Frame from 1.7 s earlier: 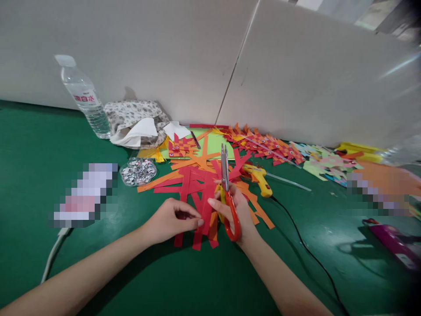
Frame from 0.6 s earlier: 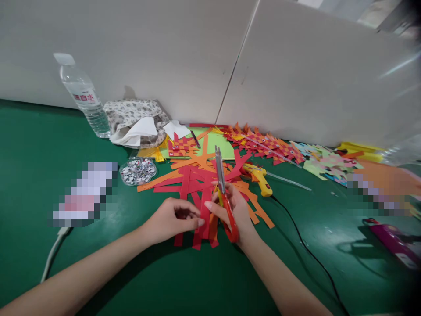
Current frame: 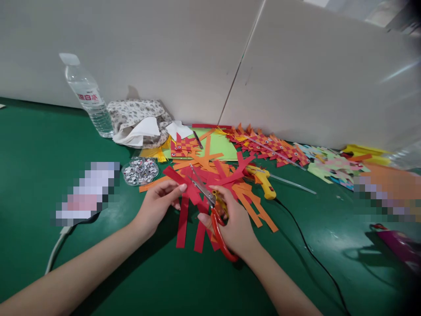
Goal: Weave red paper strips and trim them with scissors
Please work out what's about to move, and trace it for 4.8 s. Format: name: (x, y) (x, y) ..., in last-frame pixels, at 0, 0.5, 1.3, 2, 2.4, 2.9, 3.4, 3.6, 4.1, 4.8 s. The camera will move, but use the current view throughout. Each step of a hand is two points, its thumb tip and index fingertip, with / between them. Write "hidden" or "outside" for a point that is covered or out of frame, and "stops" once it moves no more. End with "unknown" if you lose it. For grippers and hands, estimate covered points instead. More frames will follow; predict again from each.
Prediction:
folded red paper strip: (184, 186) (183, 185) (183, 184) (184, 185) (188, 193) (190, 194) (193, 200) (193, 201) (194, 205) (195, 207)
left hand: (189, 186)/(182, 193) (188, 187)/(183, 192) (187, 187)/(181, 194) (188, 190)/(183, 196) (190, 191)/(185, 197) (189, 192)/(184, 199) (194, 198)/(191, 202) (194, 199)/(191, 203) (195, 200)/(190, 203) (195, 203)/(191, 206)
right hand: (202, 217)/(210, 189) (203, 216)/(211, 193) (199, 219)/(209, 201) (199, 219)/(210, 197) (202, 219)/(210, 198) (201, 219)/(210, 200) (201, 221)/(209, 201) (201, 221)/(209, 200) (202, 222)/(208, 198) (202, 222)/(208, 196)

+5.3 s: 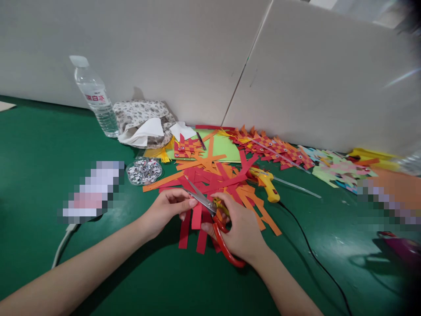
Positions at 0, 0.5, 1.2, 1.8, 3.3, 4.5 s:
red and yellow handled scissors: (215, 212) (215, 212) (215, 210) (215, 211) (221, 204) (230, 198)
left hand: (197, 202)/(194, 205) (197, 202)/(194, 207) (199, 204)/(193, 209) (200, 206)/(191, 213) (203, 206)/(194, 207) (200, 199)/(193, 204)
right hand: (204, 223)/(211, 200) (203, 222)/(212, 203) (203, 221)/(212, 202) (205, 219)/(213, 202) (206, 215)/(216, 200) (217, 213)/(219, 195)

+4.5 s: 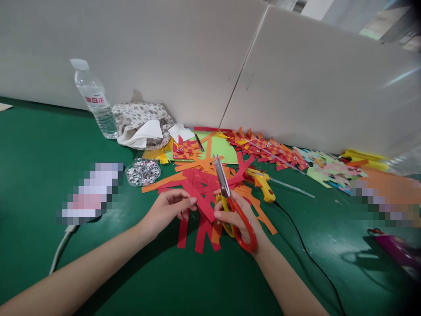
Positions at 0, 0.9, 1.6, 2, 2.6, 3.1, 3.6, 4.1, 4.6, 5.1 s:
red and yellow handled scissors: (227, 198) (225, 199) (232, 196) (237, 196) (240, 196) (241, 195) (245, 193) (237, 199) (234, 200) (222, 207)
folded red paper strip: (199, 201) (198, 202) (201, 204) (211, 211) (208, 205) (208, 204) (210, 204) (201, 229) (204, 232) (201, 209)
left hand: (198, 199)/(192, 205) (195, 195)/(191, 206) (186, 197)/(194, 205) (205, 224)/(203, 225) (201, 212)/(197, 202) (201, 209)/(196, 205) (200, 208)/(197, 207) (205, 224)/(204, 226) (207, 234)/(202, 238) (203, 213)/(200, 215)
right hand: (215, 212)/(217, 195) (212, 216)/(214, 196) (215, 206)/(224, 191) (221, 199)/(225, 189) (218, 204)/(234, 187) (220, 202)/(234, 187) (225, 198)/(238, 184) (214, 210)/(225, 189) (213, 208)/(225, 189) (204, 220)/(213, 197)

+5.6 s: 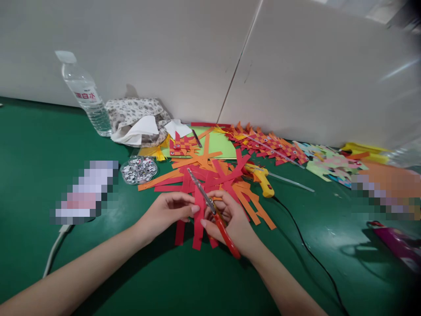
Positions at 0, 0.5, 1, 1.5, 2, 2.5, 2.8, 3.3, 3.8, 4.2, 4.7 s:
red and yellow handled scissors: (214, 212) (218, 204) (211, 208) (211, 208) (211, 207) (212, 207) (210, 206) (210, 206) (221, 200) (225, 196) (226, 197)
folded red paper strip: (199, 211) (191, 194) (192, 200) (192, 200) (193, 201) (194, 200) (193, 200) (193, 199) (193, 201) (194, 205) (200, 227)
left hand: (200, 209)/(197, 206) (189, 190)/(184, 194) (189, 191)/(182, 193) (188, 192)/(182, 196) (188, 192)/(183, 196) (187, 192)/(183, 196) (188, 191)/(184, 195) (187, 191)/(183, 196) (190, 193)/(186, 197) (194, 198)/(189, 200) (205, 225)/(198, 221)
right hand: (200, 225)/(205, 200) (203, 214)/(214, 187) (197, 220)/(208, 189) (195, 221)/(207, 192) (195, 221)/(208, 194) (196, 220)/(209, 196) (196, 217)/(209, 194) (197, 216)/(210, 194) (205, 206)/(218, 189) (207, 203)/(217, 189) (211, 209)/(215, 190)

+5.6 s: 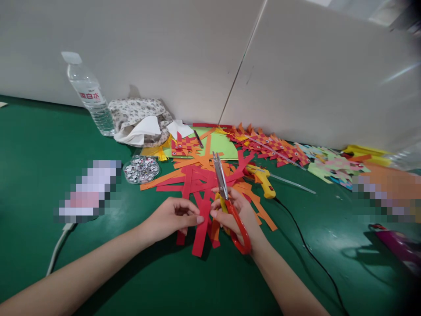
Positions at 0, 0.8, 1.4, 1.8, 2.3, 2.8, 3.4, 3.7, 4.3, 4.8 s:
red and yellow handled scissors: (226, 199) (229, 196) (225, 200) (220, 203) (212, 208) stops
folded red paper strip: (201, 227) (201, 228) (200, 226) (198, 235) (192, 201) (192, 201) (194, 201) stops
left hand: (207, 225)/(201, 222) (207, 225)/(200, 221) (205, 222)/(200, 213) (203, 211)/(196, 211) (186, 186)/(181, 190) (188, 190)/(181, 191) (189, 190)/(182, 194) (189, 191)/(182, 196) (188, 188)/(185, 193) (192, 193)/(188, 194)
right hand: (210, 210)/(215, 192) (212, 206)/(218, 189) (209, 212)/(214, 193) (204, 215)/(214, 194) (198, 218)/(209, 191) (195, 220)/(209, 192) (195, 222)/(210, 195) (194, 223)/(210, 196) (196, 217)/(210, 197) (198, 217)/(210, 197)

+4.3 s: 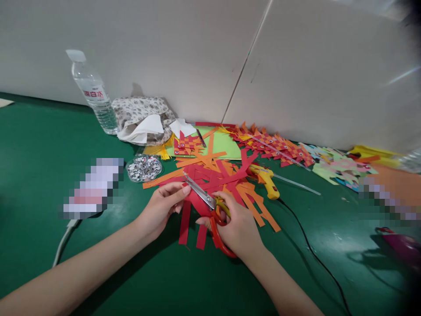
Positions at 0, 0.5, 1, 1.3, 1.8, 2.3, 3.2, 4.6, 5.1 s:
red and yellow handled scissors: (216, 207) (216, 207) (233, 199) (235, 195) (239, 193) (241, 192) (250, 190) (254, 188) (255, 189)
folded red paper strip: (197, 198) (198, 200) (199, 198) (208, 216) (215, 207) (217, 207) (218, 202) (218, 199) (172, 172)
left hand: (191, 188)/(188, 193) (195, 192)/(191, 194) (191, 189)/(187, 190) (202, 213)/(204, 209) (208, 225)/(202, 223) (208, 226)/(200, 220) (206, 218)/(193, 206) (203, 210)/(191, 202) (177, 176)/(169, 172)
right hand: (199, 216)/(213, 197) (201, 216)/(213, 197) (217, 201)/(219, 194) (220, 197)/(220, 190) (215, 207)/(225, 191) (217, 202)/(229, 188) (225, 197)/(234, 184) (229, 193)/(239, 181) (231, 192)/(239, 180)

